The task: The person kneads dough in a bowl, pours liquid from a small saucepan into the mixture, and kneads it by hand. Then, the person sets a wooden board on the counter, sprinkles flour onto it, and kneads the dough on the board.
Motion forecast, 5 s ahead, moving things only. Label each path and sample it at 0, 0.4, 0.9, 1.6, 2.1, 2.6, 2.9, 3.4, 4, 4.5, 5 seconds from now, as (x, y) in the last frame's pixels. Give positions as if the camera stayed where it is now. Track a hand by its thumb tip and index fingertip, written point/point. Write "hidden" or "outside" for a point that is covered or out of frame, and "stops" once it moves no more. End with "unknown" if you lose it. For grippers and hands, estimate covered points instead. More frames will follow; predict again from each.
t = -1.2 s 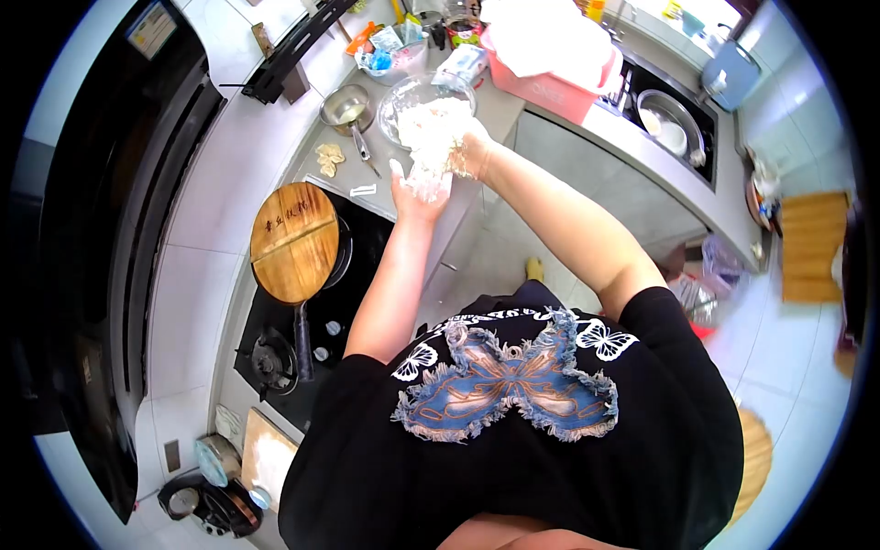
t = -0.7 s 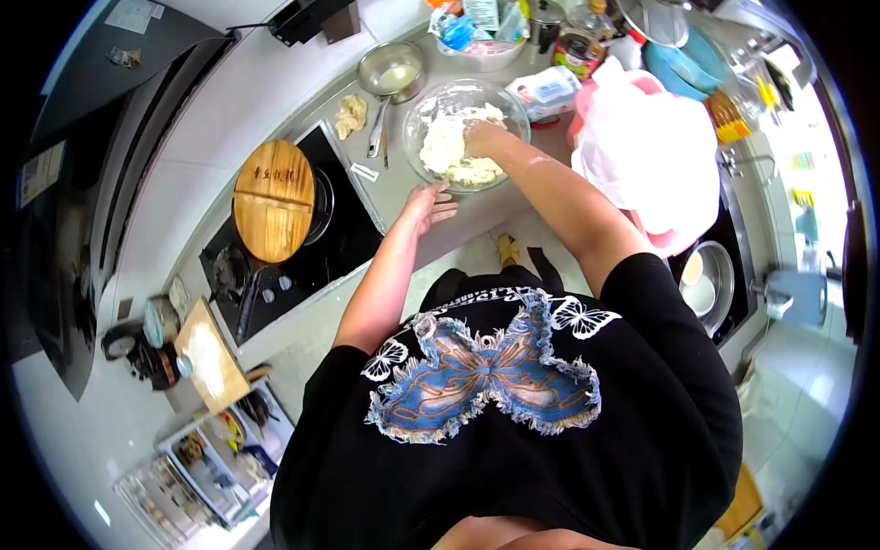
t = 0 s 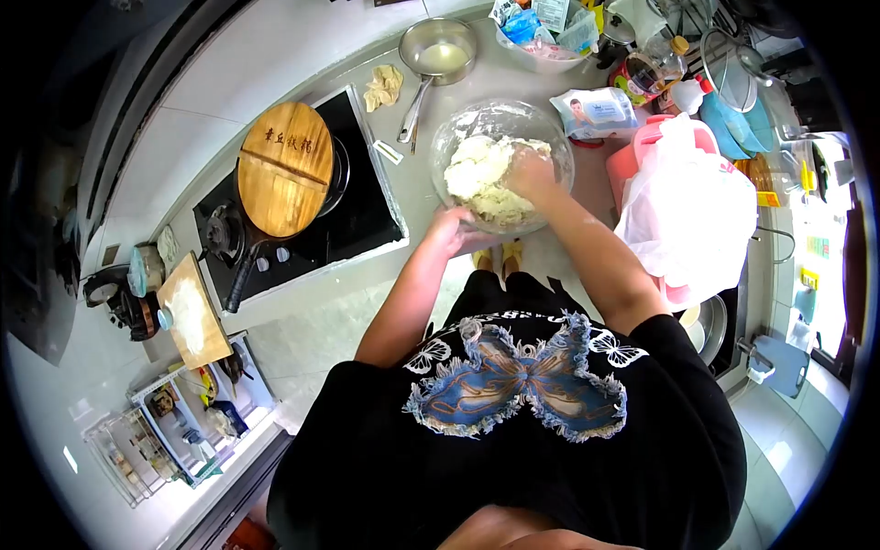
clear glass mixing bowl: (500, 166) (438, 289) (284, 432) (191, 415) (156, 384) (151, 362) (145, 358) (137, 356) (127, 365) stops
lump of pale dough: (492, 179) (436, 302) (291, 436) (198, 416) (164, 384) (153, 368) (142, 356) (111, 345) (144, 311) (149, 315) (148, 321)
left hand: (469, 216)/(471, 199) (428, 350)/(426, 328) (305, 464)/(305, 451) (205, 440)/(205, 430) (165, 409)/(166, 397) (154, 388)/(156, 376) (147, 381)/(150, 372) (140, 380)/(142, 370) (136, 388)/(137, 380) stops
right hand: (500, 174)/(510, 150) (441, 299)/(438, 270) (289, 439)/(279, 422) (183, 420)/(188, 405) (158, 392)/(159, 378) (151, 375)/(150, 358) (140, 360)/(140, 349) (107, 349)/(103, 334) (144, 317)/(143, 307) (152, 335)/(156, 326) (152, 339)/(154, 330)

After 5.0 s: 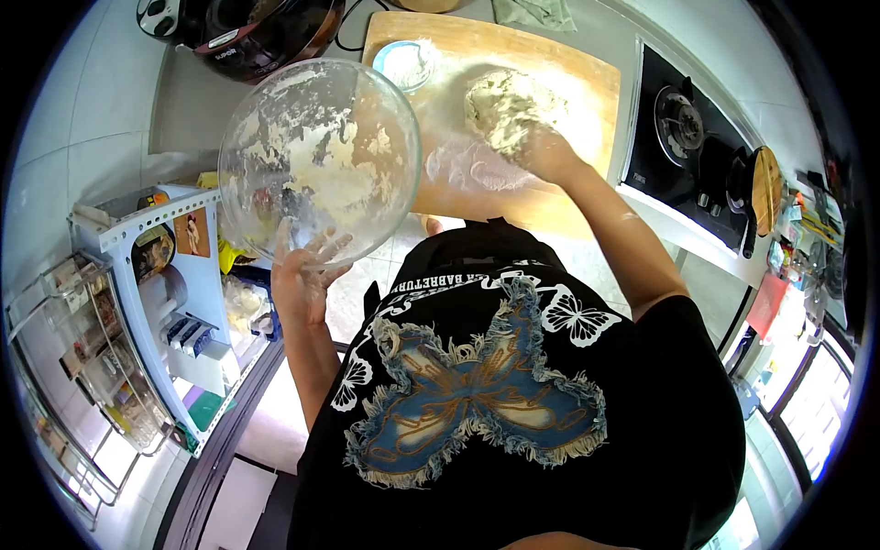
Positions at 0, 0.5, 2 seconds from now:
clear glass mixing bowl: (320, 164) (330, 164) (300, 190)
lump of pale dough: (512, 111) (496, 112) (476, 121)
left hand: (306, 253)/(291, 222) (312, 246)/(294, 211) (291, 265)/(276, 235)
right hand: (508, 155)/(510, 140) (520, 133)/(522, 116) (339, 213)/(338, 207)

